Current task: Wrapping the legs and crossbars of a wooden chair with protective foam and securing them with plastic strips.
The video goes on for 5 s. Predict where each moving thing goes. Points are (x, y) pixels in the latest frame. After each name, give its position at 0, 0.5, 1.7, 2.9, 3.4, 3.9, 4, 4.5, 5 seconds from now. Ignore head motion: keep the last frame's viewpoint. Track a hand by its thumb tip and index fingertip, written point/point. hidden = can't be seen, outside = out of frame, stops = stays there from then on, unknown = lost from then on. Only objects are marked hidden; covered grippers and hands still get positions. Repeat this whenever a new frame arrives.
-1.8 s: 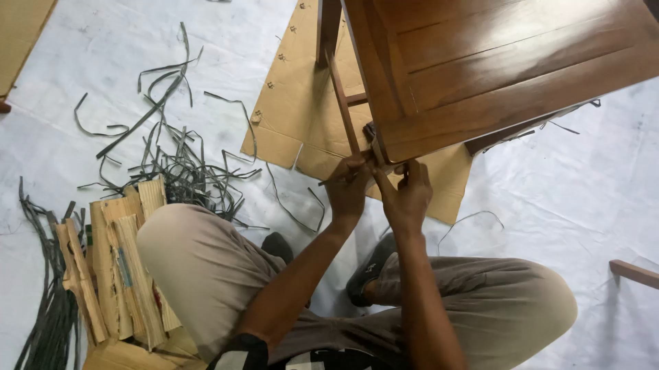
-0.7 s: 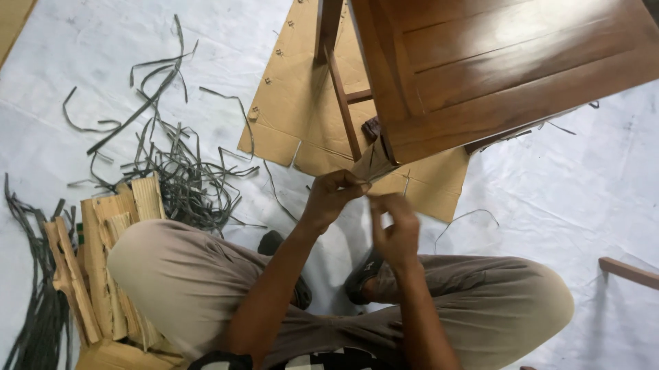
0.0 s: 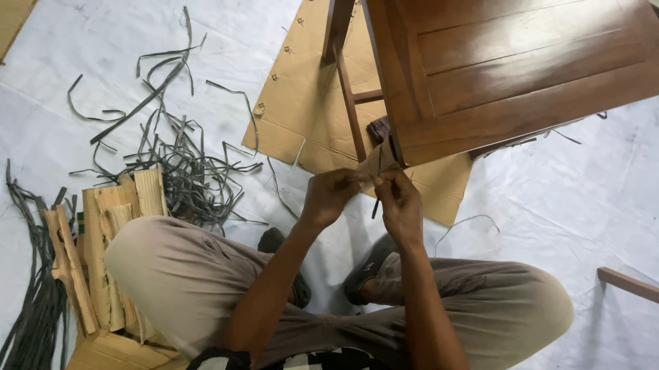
left hand: (360, 188)/(365, 179) (365, 187)/(366, 191) (371, 183)/(381, 177) (366, 156)/(364, 158) (364, 189)/(363, 189) (376, 184)/(378, 181) (371, 170)/(374, 171) (382, 176)/(377, 182) (381, 178)/(379, 181)
right hand: (378, 180)/(375, 182) (376, 188)/(375, 186) (381, 185)/(375, 192) (403, 191)/(402, 189) (396, 194)/(393, 183) (384, 183)/(384, 175) (385, 183)/(385, 176) (380, 188)/(382, 184) (383, 187)/(384, 182)

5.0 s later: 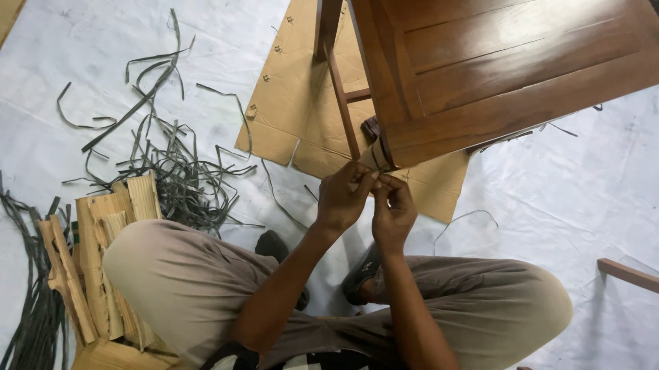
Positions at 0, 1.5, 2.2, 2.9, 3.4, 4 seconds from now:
dark plastic strip: (289, 216) (289, 216) (289, 216) (289, 216) (272, 237) (306, 201)
left hand: (375, 174)/(373, 178) (368, 158)/(368, 158) (380, 180)/(364, 176) (311, 197)/(303, 191) (291, 202)/(288, 193) (321, 177)/(316, 174)
right hand: (377, 183)/(378, 178) (401, 184)/(402, 190) (376, 185)/(377, 189) (326, 210)/(330, 208) (321, 218)/(325, 216) (342, 195)/(340, 200)

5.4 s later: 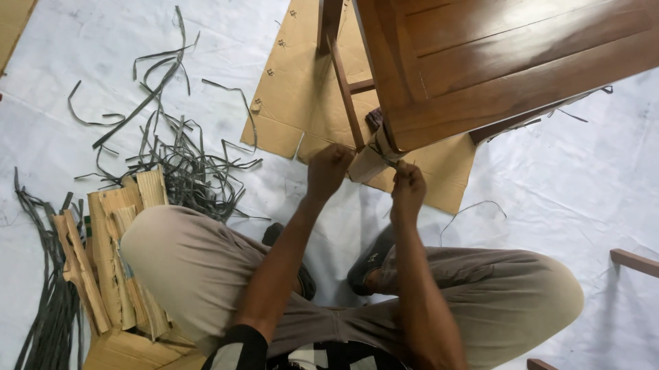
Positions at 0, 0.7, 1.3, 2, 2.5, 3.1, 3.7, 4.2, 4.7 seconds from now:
dark plastic strip: (373, 150) (361, 172) (354, 176) (351, 174) (343, 176) (351, 172) (357, 170) (350, 173) (346, 172)
left hand: (354, 155)/(349, 158) (368, 178)/(364, 175) (369, 186)/(366, 184) (368, 194)/(367, 192) (357, 187)/(356, 185) (363, 171)/(366, 175) (366, 169)/(369, 171) (361, 180)/(360, 176) (357, 165)/(352, 171)
right hand: (404, 164)/(397, 172) (375, 184)/(371, 186) (359, 195)/(353, 199) (368, 181)/(370, 182) (369, 188)/(365, 180) (369, 184)/(367, 186) (373, 182)/(367, 189) (375, 185)/(376, 181) (381, 184)/(381, 186)

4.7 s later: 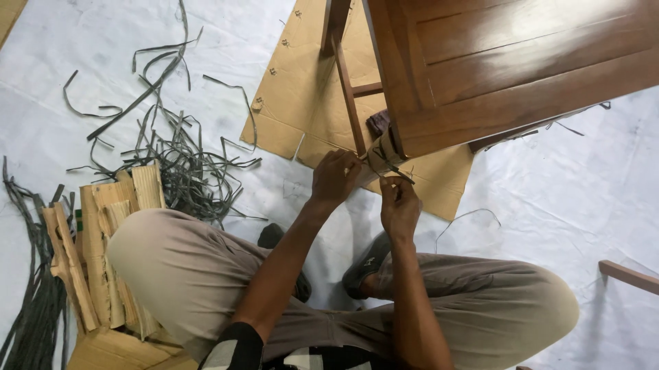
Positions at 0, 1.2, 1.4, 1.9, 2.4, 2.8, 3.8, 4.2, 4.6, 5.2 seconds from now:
left hand: (362, 163)/(357, 168) (364, 159)/(361, 162) (365, 161)/(360, 163) (361, 160)/(357, 163) (375, 184)/(373, 184) (370, 195)/(373, 191) (375, 171)/(373, 173) (370, 171)/(371, 178) (375, 169)/(375, 176) (370, 187)/(371, 178)
right hand: (386, 182)/(385, 184) (386, 190)/(379, 183) (387, 191)/(380, 185) (384, 189)/(378, 187) (377, 187)/(372, 189) (378, 182)/(376, 184) (373, 183)/(371, 177) (376, 180)/(379, 178) (379, 180)/(377, 177) (378, 187)/(374, 182)

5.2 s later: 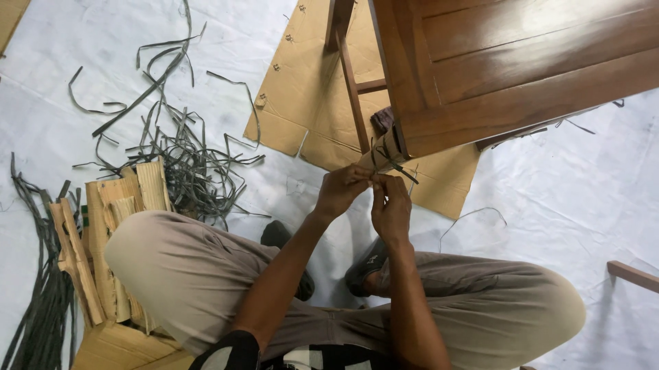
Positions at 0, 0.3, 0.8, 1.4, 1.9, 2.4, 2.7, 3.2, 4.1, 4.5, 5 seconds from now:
dark plastic strip: hidden hidden hidden hidden hidden hidden (239, 180) (294, 176) (391, 167) (370, 151) (368, 167)
left hand: (370, 184)/(371, 176) (366, 179)/(368, 174) (365, 164)/(365, 162) (365, 171)/(364, 167) (343, 184)/(343, 178) (265, 183)/(253, 174) (259, 186)/(251, 178) (315, 188)/(315, 182) (350, 158)/(354, 136) (362, 149)/(368, 145) (353, 166)/(349, 165)
right hand: (378, 184)/(374, 180) (380, 184)/(380, 178) (394, 186)/(393, 189) (406, 184)/(400, 186) (389, 184)/(373, 185) (319, 193)/(317, 194) (315, 195)/(313, 196) (324, 188)/(320, 188) (403, 156)/(404, 149) (384, 160)/(387, 165) (391, 174)/(388, 180)

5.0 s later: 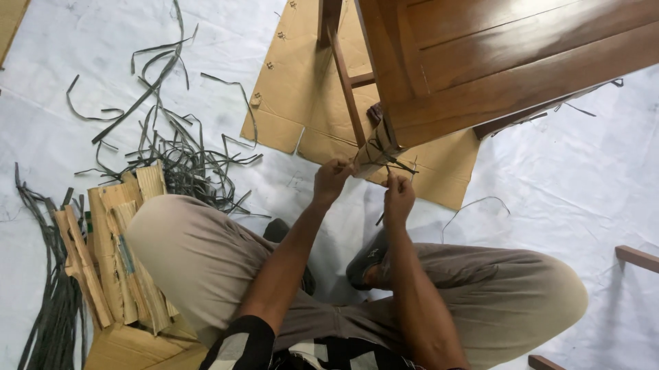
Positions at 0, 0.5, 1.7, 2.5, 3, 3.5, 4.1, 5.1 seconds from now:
dark plastic strip: (371, 168) (357, 181) (360, 179) (359, 177) (361, 175) (358, 176) (366, 174) (360, 179)
left hand: (356, 167)/(352, 166) (363, 179)/(361, 180) (355, 192)/(353, 190) (354, 165)/(357, 173) (358, 179)/(357, 177) (353, 178)/(349, 181) (349, 163)/(344, 168) (356, 193)/(349, 195)
right hand: (394, 174)/(391, 180) (360, 191)/(357, 195) (364, 187)/(361, 182) (366, 183)/(363, 186) (367, 185)/(364, 183) (367, 185)/(370, 182) (376, 185)/(380, 189) (365, 189)/(363, 180)

